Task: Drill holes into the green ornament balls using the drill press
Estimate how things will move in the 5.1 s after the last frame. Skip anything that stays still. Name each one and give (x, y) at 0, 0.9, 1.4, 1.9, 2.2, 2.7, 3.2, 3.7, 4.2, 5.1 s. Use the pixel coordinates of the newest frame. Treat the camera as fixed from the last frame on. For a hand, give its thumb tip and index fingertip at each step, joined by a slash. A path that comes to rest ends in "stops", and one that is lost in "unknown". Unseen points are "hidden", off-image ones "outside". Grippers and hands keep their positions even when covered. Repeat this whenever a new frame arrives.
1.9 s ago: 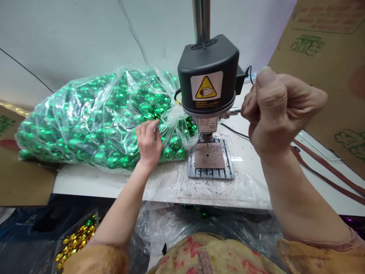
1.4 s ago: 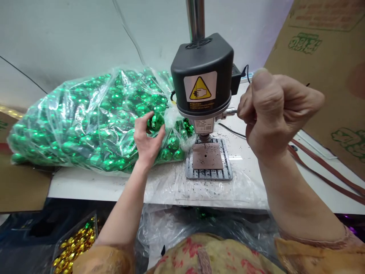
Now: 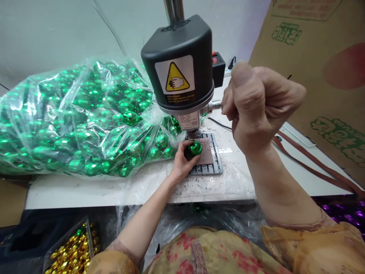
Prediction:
drill press feed lever: (220, 105) (219, 110) (220, 114) (220, 108) (220, 108) (216, 106) (218, 106) (221, 106) (221, 105) (219, 108)
green ornament ball: (196, 148) (196, 148) (196, 148) (196, 148) (202, 193) hidden hidden hidden hidden hidden
green ornament ball: (131, 118) (131, 118) (131, 118) (131, 118) (131, 118) (131, 118) (155, 137) (190, 147) (195, 145) (197, 148)
left hand: (201, 154)/(193, 143) (201, 154)/(192, 143) (202, 154)/(193, 143) (201, 153)/(192, 144) (210, 200)/(203, 188) (143, 140)/(140, 131) (165, 140)/(153, 129) (190, 148)/(185, 140) (199, 151)/(190, 138) (202, 155)/(194, 142)
right hand: (232, 64)/(232, 116) (232, 103)/(229, 136) (228, 123)/(236, 146) (229, 92)/(232, 133) (230, 65)/(229, 118) (231, 74)/(225, 117) (234, 76)/(230, 120) (228, 77)/(230, 124) (233, 80)/(233, 124) (231, 95)/(233, 132)

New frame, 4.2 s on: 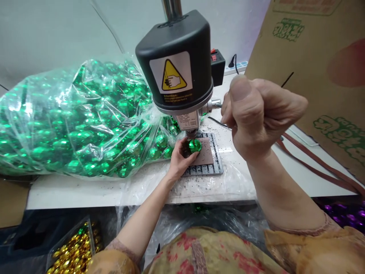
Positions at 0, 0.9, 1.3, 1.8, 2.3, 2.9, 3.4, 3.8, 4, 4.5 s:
drill press feed lever: (220, 105) (218, 108) (218, 111) (219, 113) (218, 107) (216, 108) (213, 105) (216, 106) stops
green ornament ball: (194, 145) (196, 148) (196, 148) (196, 148) (192, 153) hidden hidden hidden hidden hidden
green ornament ball: hidden hidden hidden hidden hidden hidden hidden hidden (175, 125) (187, 147)
left hand: (199, 151)/(190, 138) (202, 155)/(194, 142) (202, 155)/(194, 142) (201, 155)/(193, 142) (198, 158)/(187, 148) (183, 170)/(191, 164) unknown
right hand: (233, 78)/(233, 125) (231, 94)/(233, 133) (228, 111)/(230, 141) (227, 127)/(231, 148) (232, 62)/(225, 115) (231, 69)/(225, 117) (230, 70)/(225, 117) (230, 71)/(224, 118) (230, 74)/(225, 119) (231, 70)/(226, 121)

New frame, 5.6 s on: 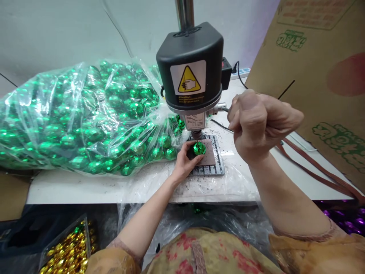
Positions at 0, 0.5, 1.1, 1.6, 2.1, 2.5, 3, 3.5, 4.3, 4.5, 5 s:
drill press feed lever: (226, 110) (224, 112) (225, 118) (224, 108) (224, 108) (224, 106) (225, 108) (227, 108) (228, 106) (228, 107) (227, 109)
green ornament ball: (199, 149) (199, 150) (199, 149) (200, 174) hidden hidden hidden hidden hidden hidden hidden
green ornament ball: hidden hidden hidden hidden hidden (177, 122) (185, 145) (191, 145) (195, 146) (199, 149) (199, 149)
left hand: (204, 155)/(196, 142) (204, 155)/(196, 143) (204, 155)/(196, 143) (206, 182)/(201, 167) (185, 151)/(192, 146) (185, 132)/(185, 128) (185, 147)/(181, 136) (194, 147)/(186, 139) (199, 152)/(190, 144) (202, 155)/(195, 142) (202, 155)/(196, 142)
right hand: (241, 98)/(236, 131) (240, 110)/(236, 139) (227, 131)/(237, 150) (240, 62)/(232, 111) (242, 66)/(234, 112) (243, 66)/(234, 111) (244, 70)/(234, 114) (245, 72)/(234, 116) (244, 71)/(237, 118) (241, 70)/(235, 117) (240, 91)/(235, 129)

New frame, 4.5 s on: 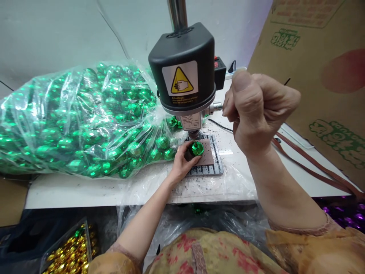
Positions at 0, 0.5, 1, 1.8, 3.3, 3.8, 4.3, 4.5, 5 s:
green ornament ball: hidden hidden hidden hidden hidden (182, 146) (188, 147) (190, 146) (193, 146)
right hand: (231, 70)/(229, 117) (232, 91)/(229, 129) (231, 109)/(231, 140) (232, 92)/(230, 130) (229, 79)/(226, 120) (232, 80)/(227, 121) (232, 84)/(227, 123) stops

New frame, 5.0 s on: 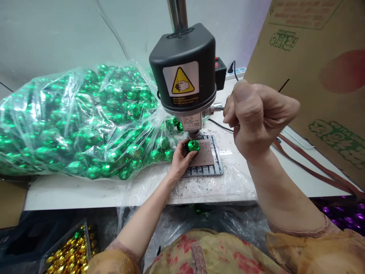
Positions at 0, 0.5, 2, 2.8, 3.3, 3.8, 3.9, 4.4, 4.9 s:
green ornament ball: (193, 146) (197, 149) (198, 149) (205, 217) hidden hidden hidden hidden hidden
green ornament ball: hidden hidden hidden hidden hidden (178, 129) (178, 135) (190, 147) (195, 149)
left hand: (197, 151)/(190, 139) (201, 154)/(194, 143) (203, 153)/(195, 143) (213, 233)/(213, 225) unknown
right hand: (234, 86)/(230, 124) (233, 85)/(232, 124) (224, 125)/(233, 146) (235, 71)/(229, 117) (236, 72)/(227, 117) (230, 75)/(228, 120) (234, 75)/(228, 120) (234, 76)/(229, 119) (236, 73)/(227, 116)

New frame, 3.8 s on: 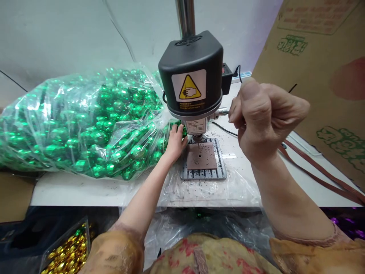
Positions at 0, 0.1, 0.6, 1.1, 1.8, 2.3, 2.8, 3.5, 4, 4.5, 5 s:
drill press feed lever: (228, 113) (228, 113) (229, 114) (230, 114) (227, 116) (227, 120) (228, 114) (226, 114) (228, 112) stops
green ornament ball: (181, 131) (182, 138) (193, 150) (199, 152) (201, 152) (201, 153) (198, 162) hidden hidden hidden hidden
green ornament ball: hidden hidden (179, 127) (179, 127) (179, 127) (179, 127) (179, 127) (179, 127) (179, 129) (190, 156) (193, 155)
left hand: (188, 135)/(187, 126) (188, 142)/(184, 130) (197, 153)/(192, 142) (203, 157)/(197, 145) (206, 158)/(198, 145) (206, 158)/(198, 145) (205, 166)/(195, 156) (182, 130)/(188, 128) (186, 132)/(186, 127) (184, 147)/(186, 144) (196, 154)/(189, 146)
right hand: (239, 83)/(234, 125) (242, 83)/(235, 126) (243, 85)/(235, 125) (245, 81)/(233, 122) (240, 113)/(233, 142) (231, 131)/(236, 153) (239, 67)/(234, 115) (245, 74)/(234, 120) (244, 78)/(237, 120) (247, 79)/(237, 122) (246, 80)/(236, 123)

